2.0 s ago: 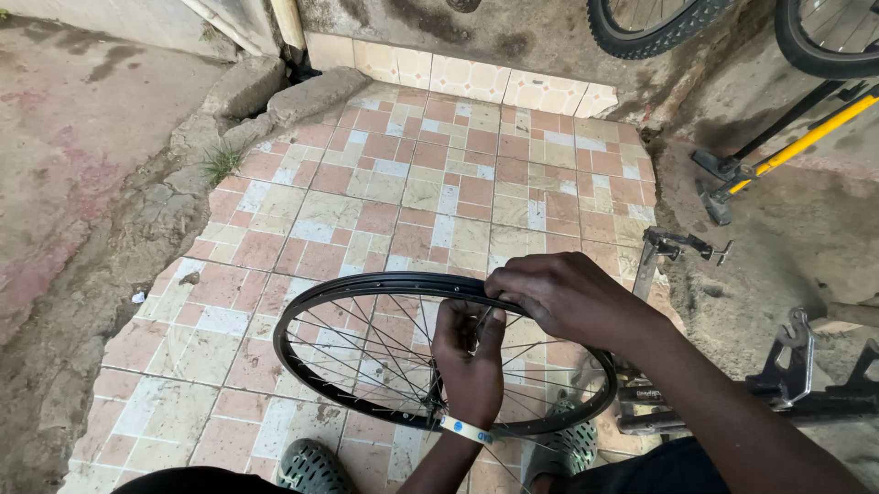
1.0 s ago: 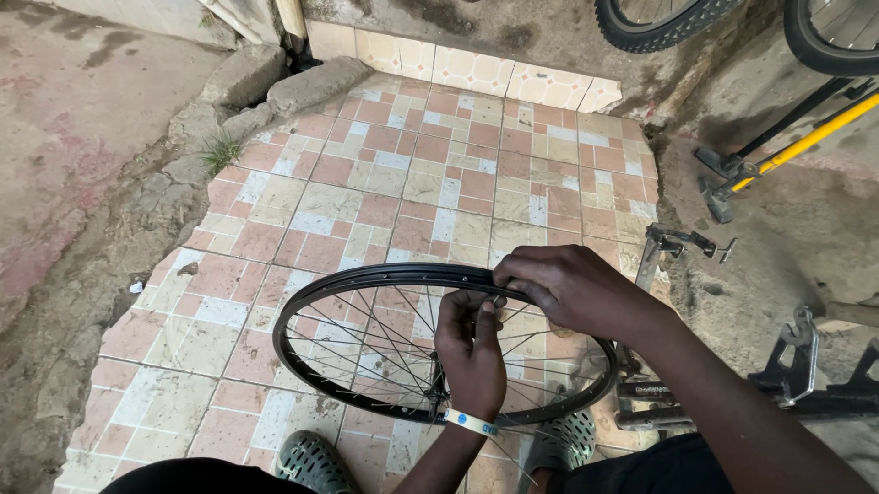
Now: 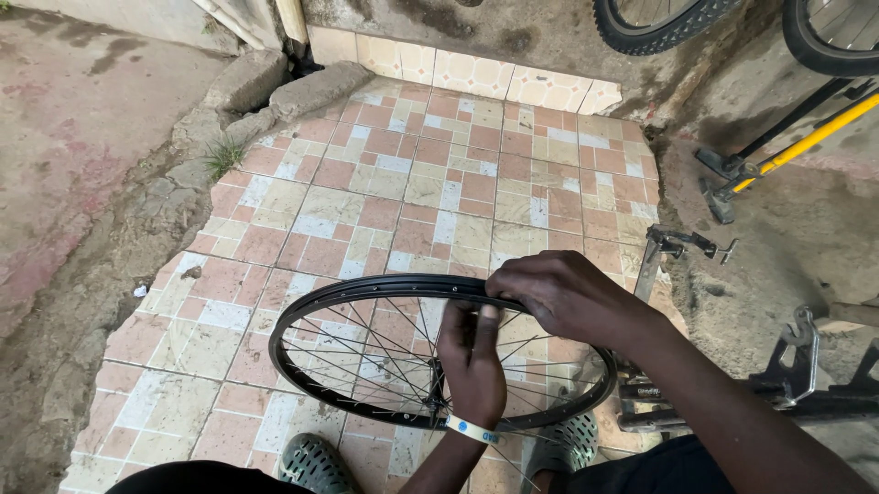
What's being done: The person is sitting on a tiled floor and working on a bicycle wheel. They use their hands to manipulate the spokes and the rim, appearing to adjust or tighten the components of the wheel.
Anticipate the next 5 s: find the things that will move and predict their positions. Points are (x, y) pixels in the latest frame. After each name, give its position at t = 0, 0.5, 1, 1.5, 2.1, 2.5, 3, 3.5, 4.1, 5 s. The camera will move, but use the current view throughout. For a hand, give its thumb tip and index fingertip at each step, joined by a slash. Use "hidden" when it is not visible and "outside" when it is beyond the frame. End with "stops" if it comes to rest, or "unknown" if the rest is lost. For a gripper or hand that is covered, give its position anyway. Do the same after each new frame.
black spoked bicycle wheel without tire: (442, 354) (438, 354) (438, 355) (439, 355) (441, 353) (441, 355) (442, 351) (425, 343) (410, 324) (396, 329)
left hand: (490, 306)/(492, 301) (489, 305)/(491, 289) (489, 303)/(506, 319) (486, 309)/(496, 313) (488, 304)/(492, 299) (479, 307)/(489, 322) (481, 300)/(477, 303) (458, 278)/(458, 268) (451, 283)/(436, 262) (452, 341)/(445, 309)
right hand: (511, 291)/(488, 291) (508, 290)/(490, 291) (501, 290)/(493, 293) (505, 292)/(488, 293) (507, 290)/(494, 289) (498, 293)/(487, 290) (504, 282)/(484, 277) (482, 297)/(481, 300) (434, 377)/(432, 360) (482, 315)/(488, 312)

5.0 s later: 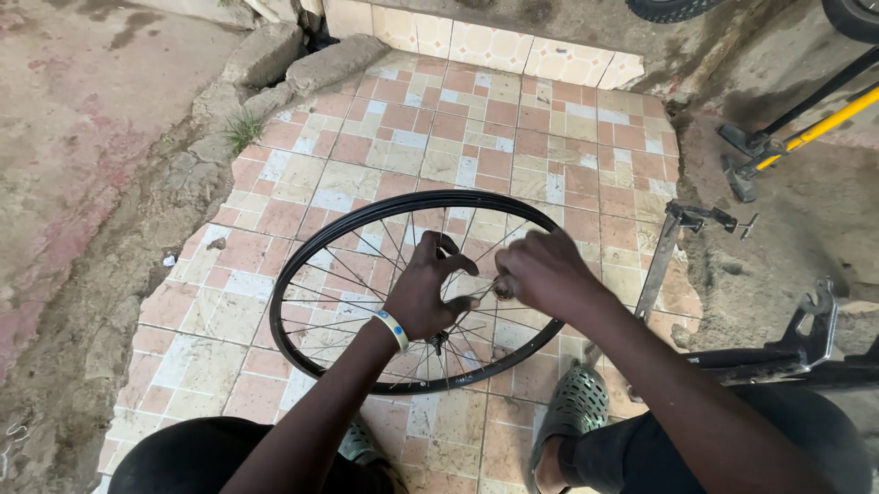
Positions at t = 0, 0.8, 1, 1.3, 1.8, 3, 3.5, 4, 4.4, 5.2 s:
black spoked bicycle wheel without tire: (423, 294) (437, 292) (434, 293) (427, 295) (421, 292) (411, 288) (415, 276) (412, 278) stops
left hand: (477, 306)/(470, 275) (468, 282)/(460, 282) (463, 281)/(456, 281) (445, 278)/(441, 280) (435, 276)/(430, 273) (423, 274)/(418, 271) (416, 261)/(412, 262) (424, 262)/(424, 261) stops
right hand: (506, 282)/(511, 279) (451, 338)/(455, 330) (445, 336)/(446, 336) (448, 339)/(443, 335) (440, 336)/(440, 332) (459, 311)/(454, 310) (453, 318)/(457, 301) (450, 287)/(452, 291) (458, 281)/(457, 286) (450, 278)/(451, 280)

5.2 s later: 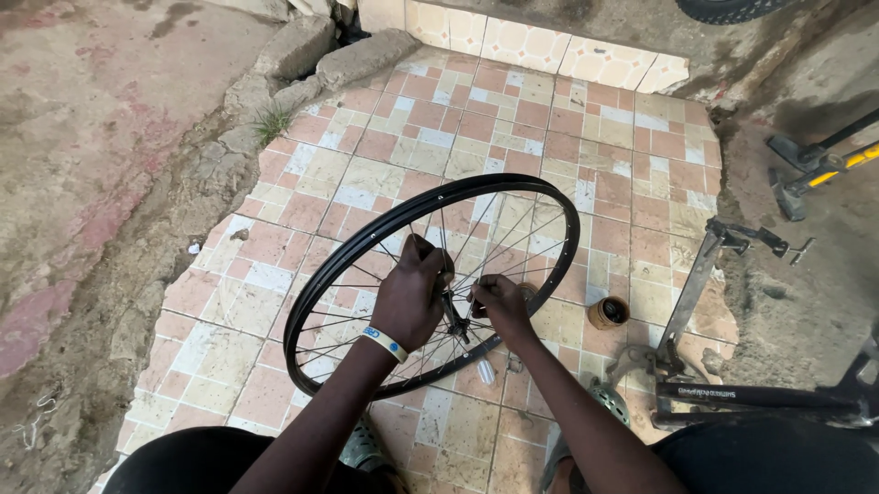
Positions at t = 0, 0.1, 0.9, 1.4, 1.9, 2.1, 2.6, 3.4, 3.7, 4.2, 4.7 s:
black spoked bicycle wheel without tire: (431, 288) (433, 287) (433, 277) (449, 277) (449, 276) (443, 277) (446, 277) (451, 278) (433, 280) stops
left hand: (451, 271)/(447, 274) (451, 272)/(447, 274) (432, 261)/(430, 268) (434, 261)/(433, 267) (421, 255)/(419, 261) (423, 255)/(422, 263) (434, 261)/(434, 270) (432, 257)/(429, 265) stops
right hand: (473, 285)/(474, 286) (474, 285)/(474, 283) (475, 283)/(478, 283) (490, 282)/(496, 276) (496, 268)/(510, 267) (475, 282)/(477, 268) (482, 285)/(481, 281) (499, 291)/(507, 288) (479, 331)/(479, 316) (477, 320)/(482, 315) (482, 319)/(484, 319)

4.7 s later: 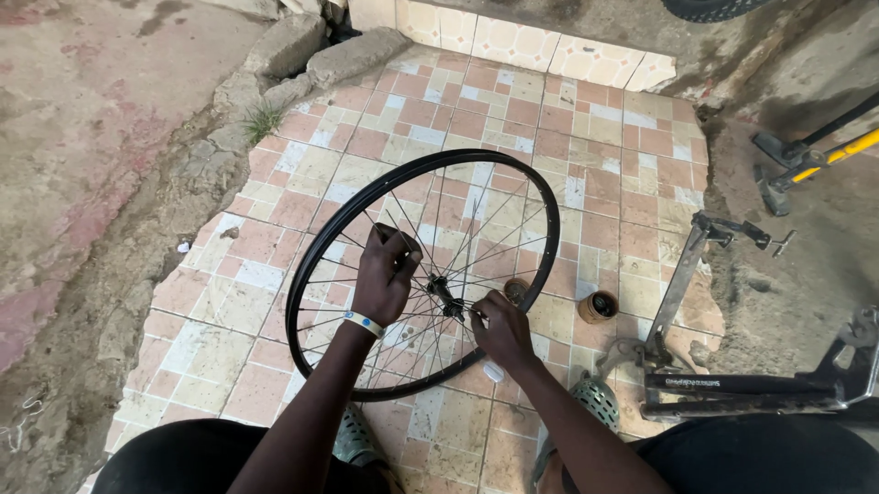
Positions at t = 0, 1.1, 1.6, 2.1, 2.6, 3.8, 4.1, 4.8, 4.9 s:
left hand: (418, 252)/(416, 257) (427, 255)/(426, 260) (430, 252)/(428, 258) (430, 253)/(426, 258) (434, 253)/(430, 258) stops
right hand: (472, 314)/(473, 315) (479, 316)/(480, 311) (464, 318)/(475, 313) (480, 333)/(480, 322) (471, 330)/(481, 301) (497, 314)/(499, 318) (500, 312)/(504, 316) (465, 325)/(476, 314) (466, 327)/(473, 317)

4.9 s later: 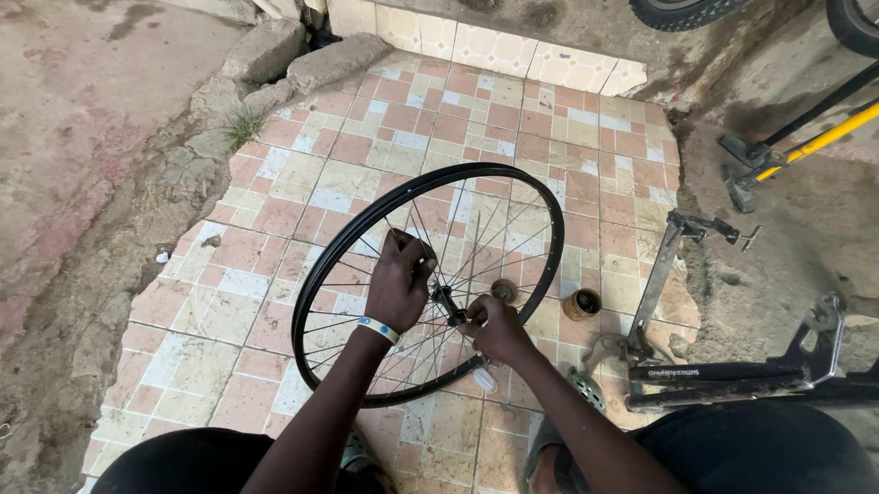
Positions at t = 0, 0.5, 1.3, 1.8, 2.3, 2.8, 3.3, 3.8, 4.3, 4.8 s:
black spoked bicycle wheel without tire: (427, 285) (434, 285) (441, 282) (447, 279) (444, 279) (450, 280) (445, 279) (441, 279) (443, 280) (448, 278)
right hand: (460, 327)/(467, 318) (476, 325)/(484, 332) (478, 301)/(478, 303) (474, 301)/(478, 298) (473, 294)/(476, 290) (472, 303)/(476, 300) (471, 299)/(474, 290) (470, 306)/(473, 298) (477, 318)/(473, 314) (536, 289)/(542, 284)

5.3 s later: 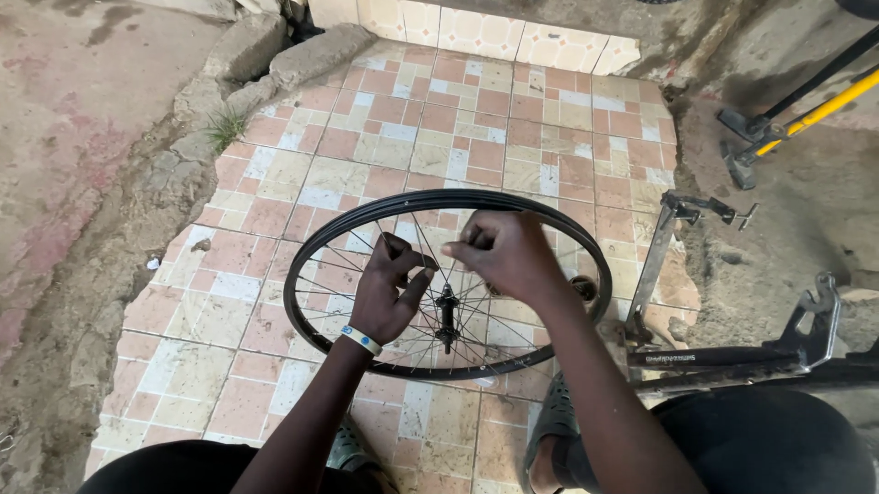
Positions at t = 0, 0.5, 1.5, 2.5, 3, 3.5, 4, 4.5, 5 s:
black spoked bicycle wheel without tire: (446, 285) (447, 283) (415, 282) (422, 287) (420, 292) (392, 266) (401, 274) (407, 268) (394, 266)
left hand: (431, 269)/(430, 271) (431, 266)/(431, 270) (400, 256)/(396, 258) (409, 256)/(410, 249) (428, 266)/(427, 254) (422, 238)/(419, 256) (420, 253)/(413, 258) (435, 249)/(445, 263) (428, 237)/(445, 249)
right hand: (451, 254)/(464, 252) (453, 267)/(452, 279) (460, 280)/(459, 273) (424, 289)/(420, 281) (431, 285)/(426, 281) (442, 236)/(441, 230) (489, 206)/(474, 188) (494, 201)/(476, 185) (466, 203)/(452, 180)

